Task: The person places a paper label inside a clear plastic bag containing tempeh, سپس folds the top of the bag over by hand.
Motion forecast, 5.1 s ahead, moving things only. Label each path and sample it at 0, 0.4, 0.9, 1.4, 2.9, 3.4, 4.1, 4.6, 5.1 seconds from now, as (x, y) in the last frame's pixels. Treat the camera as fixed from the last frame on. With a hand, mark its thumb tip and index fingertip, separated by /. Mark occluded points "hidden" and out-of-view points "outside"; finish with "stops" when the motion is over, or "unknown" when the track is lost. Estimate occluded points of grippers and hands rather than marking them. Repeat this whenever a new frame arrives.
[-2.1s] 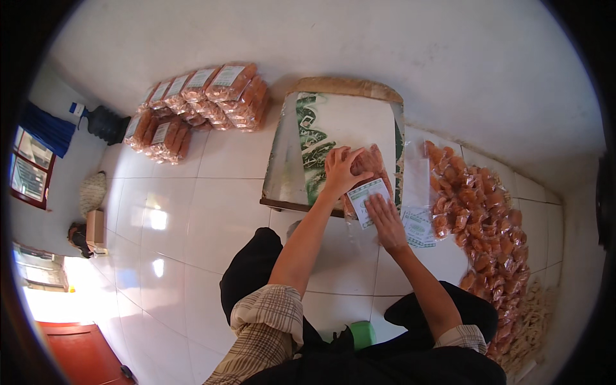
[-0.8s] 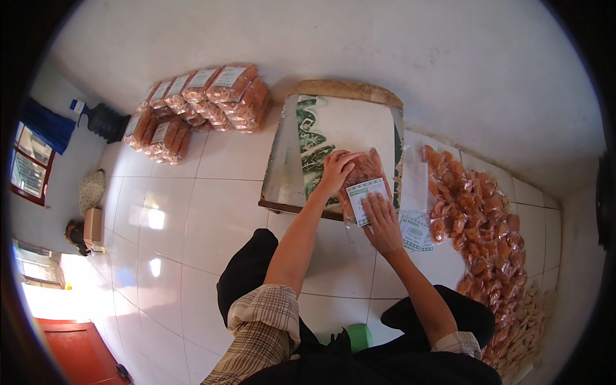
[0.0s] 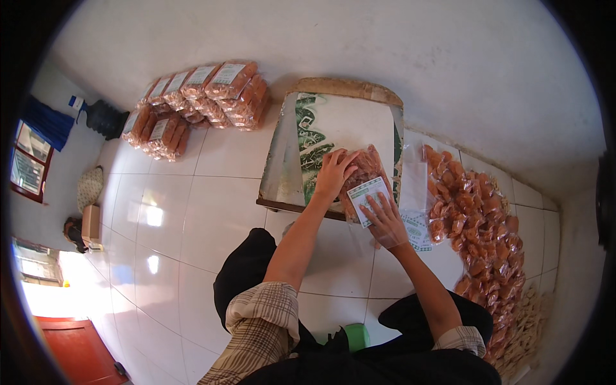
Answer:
white paper label with green print: (370, 200) (367, 192) (365, 189) (364, 185) stops
small clear packet of orange food: (436, 230) (436, 230) (436, 230) (436, 230) (436, 230) (433, 238) (470, 221) hidden hidden
left hand: (356, 168)/(359, 152) (355, 166)/(356, 152) (366, 168)/(365, 151) (363, 170)/(364, 151) (447, 222)/(449, 212) (433, 231)/(431, 219) (458, 224)/(476, 222) (357, 228)/(350, 213) (359, 232)/(353, 226)

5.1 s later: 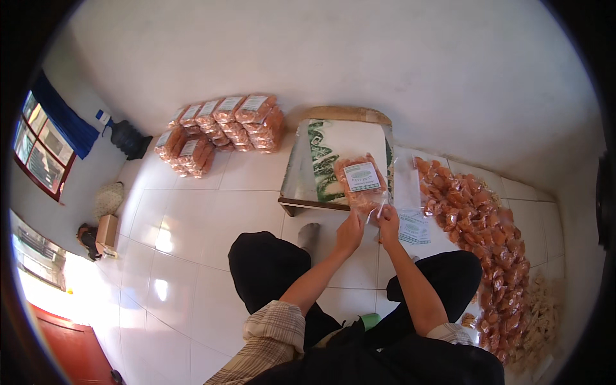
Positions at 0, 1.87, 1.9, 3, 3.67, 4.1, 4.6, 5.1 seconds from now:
large clear plastic bag of orange food packets: (363, 185) (345, 176) (344, 176) (346, 171) (346, 174) (343, 175) (342, 176) (348, 175)
left hand: (361, 220)/(355, 215) (338, 189)/(332, 166) (337, 190)/(332, 166) (334, 186)/(327, 158) (340, 180)/(338, 166) (345, 153)/(343, 143) (336, 155)/(331, 148) (345, 176)/(342, 173)
right hand: (376, 214)/(381, 207) (349, 176)/(342, 162) (348, 175)/(342, 162) (359, 182)/(364, 154) (355, 174)/(353, 163) (356, 166)/(355, 161) (356, 161)/(354, 157) (358, 160)/(356, 158)

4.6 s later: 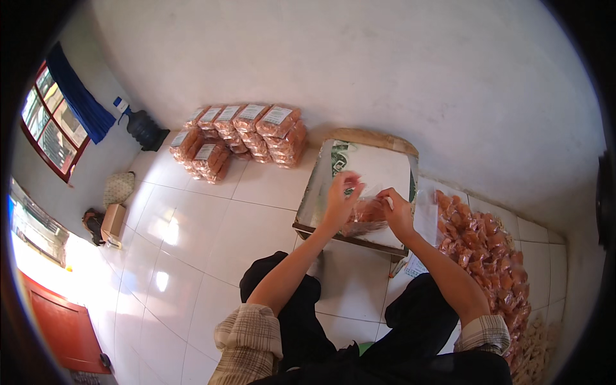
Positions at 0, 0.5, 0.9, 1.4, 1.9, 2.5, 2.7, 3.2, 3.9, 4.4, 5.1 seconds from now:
left hand: (363, 191)/(359, 182) (369, 214)/(366, 210) (374, 206)/(364, 197) (372, 209)/(367, 206) (373, 214)/(372, 206) (371, 216)/(374, 207) (371, 205)/(368, 191) (383, 197)/(380, 194) (370, 214)/(362, 210) (367, 216)/(355, 201) (374, 209)/(370, 208)
right hand: (383, 200)/(382, 196) (385, 199)/(384, 197) (385, 200)/(385, 197) (382, 206)/(386, 193) (379, 218)/(387, 205) (378, 219)/(382, 208) (380, 215)/(382, 207) (383, 206)/(382, 202) stops

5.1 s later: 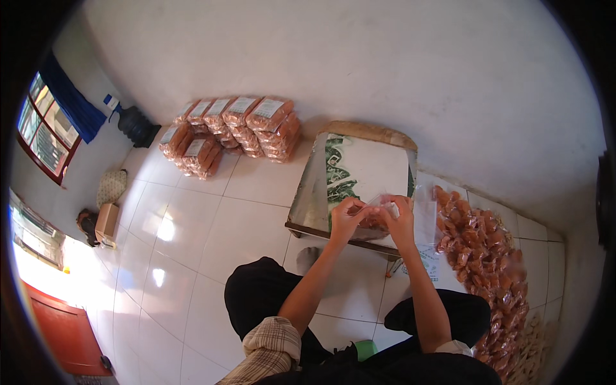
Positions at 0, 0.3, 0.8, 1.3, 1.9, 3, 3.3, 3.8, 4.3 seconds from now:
right hand: (382, 206)/(386, 200) (392, 200)/(398, 185) (389, 209)/(398, 203) (382, 212)/(384, 203) (388, 198)/(385, 193) (384, 199)/(385, 199) (377, 203)/(379, 202) (383, 201)/(385, 200) (385, 199)/(387, 199)

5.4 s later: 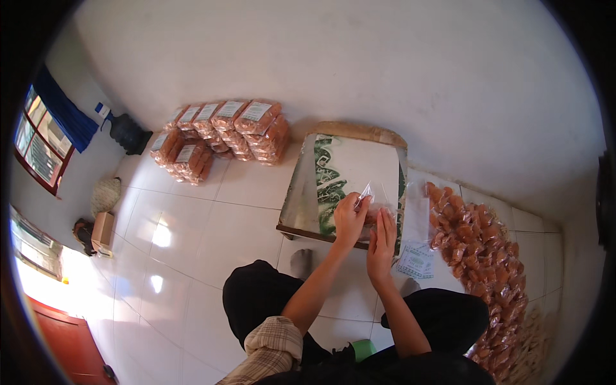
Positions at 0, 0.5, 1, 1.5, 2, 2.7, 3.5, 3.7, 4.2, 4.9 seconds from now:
left hand: (369, 199)/(362, 204) (367, 204)/(361, 210) (372, 208)/(362, 210) (370, 208)/(361, 212) (367, 208)/(360, 213) (376, 234)/(369, 212) (373, 215)/(369, 196) (371, 208)/(370, 193) (367, 204)/(363, 203) (367, 208)/(371, 199)
right hand: (377, 230)/(382, 213) (373, 219)/(375, 203) (373, 217)/(372, 210) (376, 215)/(375, 211) (376, 213)/(376, 213) (380, 215)/(379, 217) (384, 214)/(382, 207) (385, 208)/(384, 196) (386, 207)/(388, 198) (380, 210)/(385, 204)

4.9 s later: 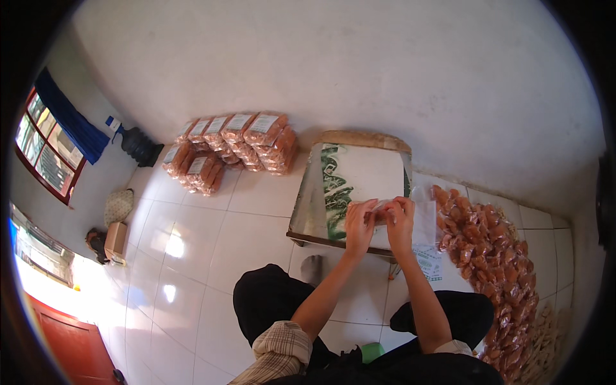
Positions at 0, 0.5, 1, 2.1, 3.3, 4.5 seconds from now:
left hand: (371, 212)/(374, 204) (373, 212)/(376, 203) (374, 211)/(374, 205) (375, 217)/(374, 210) (376, 218)/(371, 212) (379, 220)/(375, 219)

